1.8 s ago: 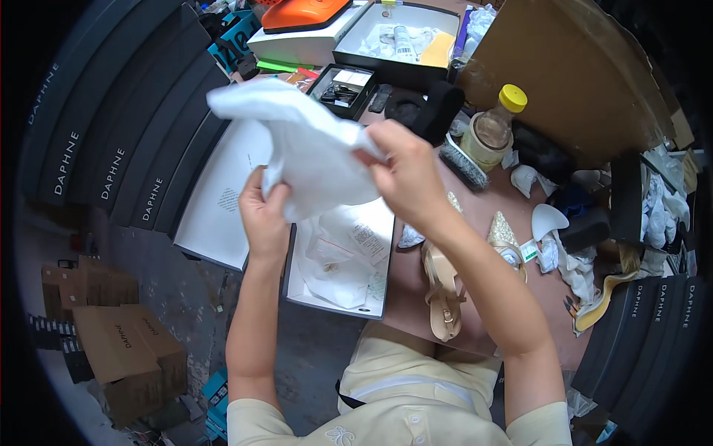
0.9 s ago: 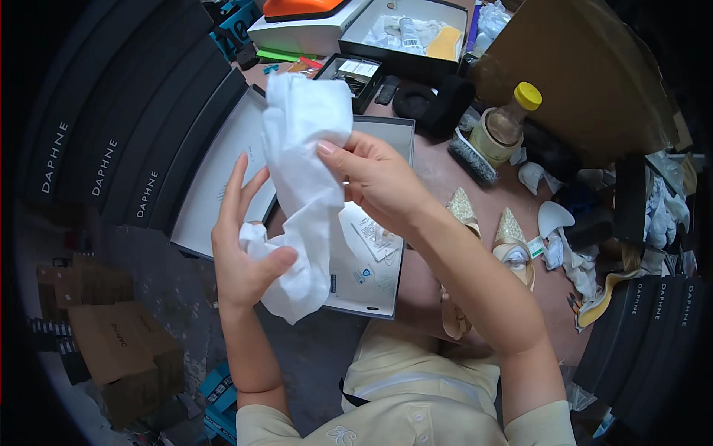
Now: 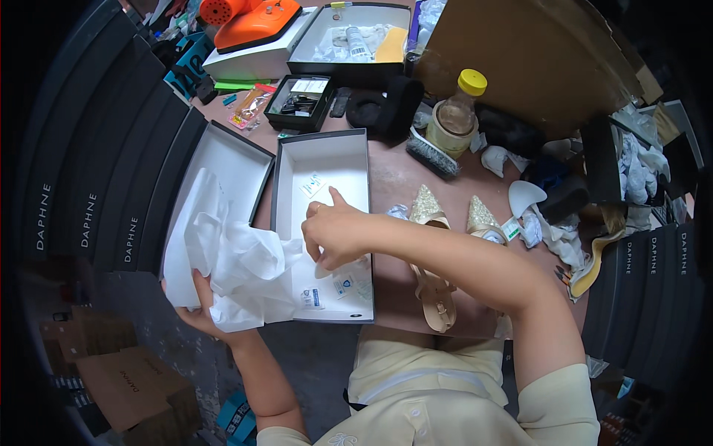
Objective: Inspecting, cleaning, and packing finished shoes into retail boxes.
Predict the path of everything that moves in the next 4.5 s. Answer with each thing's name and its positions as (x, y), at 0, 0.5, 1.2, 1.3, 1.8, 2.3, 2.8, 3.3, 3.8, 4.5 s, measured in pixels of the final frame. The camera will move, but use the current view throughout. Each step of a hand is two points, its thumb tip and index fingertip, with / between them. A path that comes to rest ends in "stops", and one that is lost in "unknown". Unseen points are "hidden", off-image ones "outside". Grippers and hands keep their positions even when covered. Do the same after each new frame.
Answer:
white fabric dust bag: (198, 234) (325, 226) (334, 216) stops
white fabric dust bag: (256, 273) (274, 264) (303, 287) stops
white toe-shaping insert: (323, 269) (445, 235) (447, 283) (437, 266) (429, 238) (428, 237) (428, 237) hidden hidden hidden
white toe-shaping insert: (525, 196) (525, 196) (525, 196) (525, 196) (525, 196) (515, 199) (486, 154) hidden hidden hidden
crumpled paper stuffing ball: (398, 213) (398, 213) (398, 213) (398, 213) (398, 213) (398, 213) (398, 213) (398, 213) (392, 226) (427, 238)
long crumpled white tissue: (563, 240) (563, 240) (563, 240) (563, 240) (563, 240) (563, 240) (507, 172) (498, 150) stops
black oblong foam pad: (564, 198) (564, 198) (564, 198) (564, 198) (564, 198) (573, 194) (555, 184) (536, 174) stops
left hand: (191, 271)/(176, 258) (327, 270)/(316, 238) (418, 303)/(435, 278) (423, 297)/(431, 273) (423, 255)/(420, 241) (442, 285)/(428, 251) (456, 306)/(440, 270) (460, 309)/(438, 274) (455, 305)/(442, 272) (452, 304)/(439, 271)
right hand: (329, 261)/(328, 259) (463, 248)/(461, 240) (464, 272)/(460, 263) (475, 249)/(473, 238) (481, 193)/(485, 186) (522, 200)/(523, 182) (496, 158)/(500, 154) (427, 243)/(423, 233) (395, 235)/(389, 215) (436, 259)/(430, 243)

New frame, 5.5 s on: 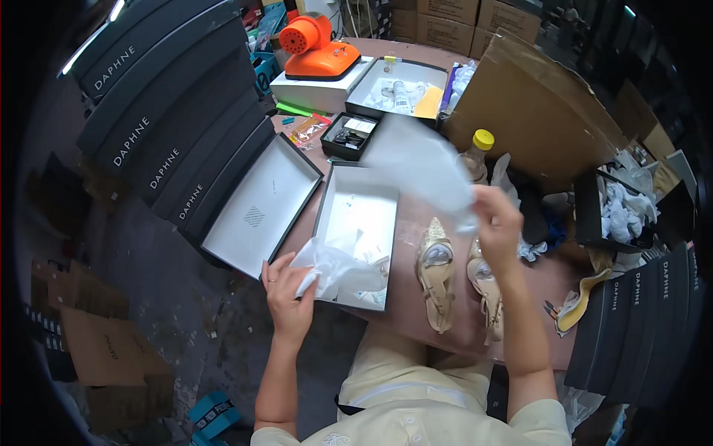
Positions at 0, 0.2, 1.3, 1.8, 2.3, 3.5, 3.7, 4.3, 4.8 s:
white fabric dust bag: (421, 167) (518, 195) (474, 218) stops
white fabric dust bag: (334, 268) (360, 269) (533, 307) (501, 331) (495, 330) (339, 159) (357, 181) (387, 208) (395, 256)
left hand: (316, 278)/(312, 274) (319, 258)/(317, 254) (524, 301)/(483, 312) (479, 294)/(435, 290) (446, 310)/(429, 300) (288, 142)/(303, 120) (309, 171)/(322, 158) (347, 206)/(359, 197) (432, 307)/(440, 295)
right hand: (473, 202)/(468, 191) (520, 235)/(537, 207) (547, 310)/(554, 290) (547, 309)/(545, 296) (548, 310)/(532, 307) (423, 320)/(459, 287) (418, 322)/(456, 289) (440, 319)/(443, 303) (447, 310)/(446, 291)

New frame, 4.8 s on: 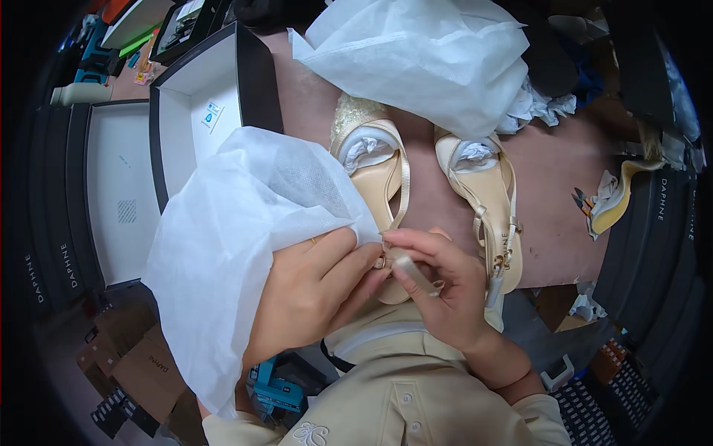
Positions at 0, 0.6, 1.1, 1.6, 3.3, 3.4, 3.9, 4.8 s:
white fabric dust bag: (239, 229) (235, 210) (199, 208) (201, 200) stops
left hand: (368, 272)/(374, 250) (323, 227)/(324, 218) (112, 204)/(120, 199) (353, 313)/(363, 287) (371, 277)/(368, 274) (369, 276)/(365, 273) (343, 279)/(349, 272) (361, 288)/(359, 278)
right hand: (400, 266)/(388, 232) (415, 279)/(415, 243) (437, 277)/(443, 244) (414, 283)/(409, 272) (392, 271)/(395, 264) (392, 272)/(395, 264) (388, 272)/(396, 267) (382, 268)/(397, 267)

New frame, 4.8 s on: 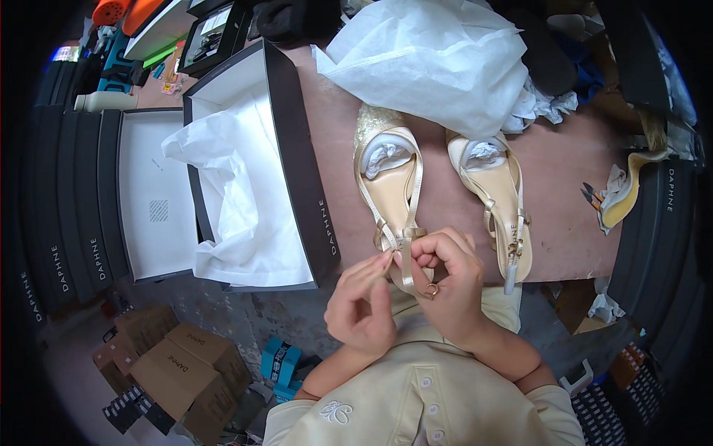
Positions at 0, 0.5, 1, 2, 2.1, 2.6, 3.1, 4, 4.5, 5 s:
gold glitter slingback shoe: (391, 192) (402, 189) (404, 190) (414, 187) (412, 187) (412, 189) (415, 192) (429, 205) stops
orange-handled thread snips: (593, 198) (593, 198) (593, 198) (593, 198) (593, 198) (593, 198) (593, 198) (599, 180) (528, 312) (522, 307)
left hand: (382, 277)/(380, 266) (421, 253)/(416, 241) (417, 253)/(418, 239) (428, 252)/(424, 240) (429, 253)/(425, 241) (426, 252)/(423, 238) (413, 260)/(418, 248) (497, 236)/(478, 254) (488, 254)/(489, 255) (495, 255)/(491, 254)
right hand: (401, 258)/(414, 257) (429, 246)/(430, 242) (436, 261)/(442, 240) (437, 235)/(431, 238) (436, 237)/(432, 237) (441, 249)/(438, 252) (430, 254)/(426, 249) (599, 187)/(601, 178) (528, 305)/(502, 326) (522, 314)/(499, 324)

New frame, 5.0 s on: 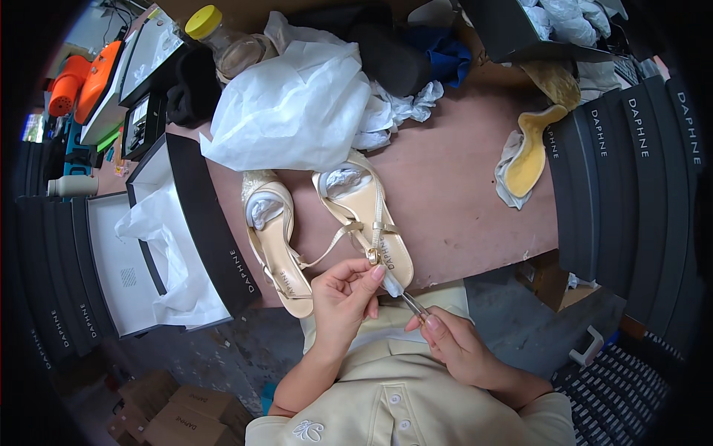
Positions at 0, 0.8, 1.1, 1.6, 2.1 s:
gold glitter slingback shoe: (362, 217) (367, 217) (364, 220) (356, 232) (376, 256)
orange-handled thread snips: (419, 311) (411, 311) (408, 305) (499, 206) (536, 203)
left hand: (377, 267)/(380, 266) (373, 279)/(384, 276) (378, 284)/(385, 279) (320, 289)/(323, 283) (325, 272)/(328, 262)
right hand: (429, 317)/(414, 330) (422, 293)/(396, 319) (413, 291)/(395, 319) (488, 216)/(486, 213) (380, 306)/(400, 255)

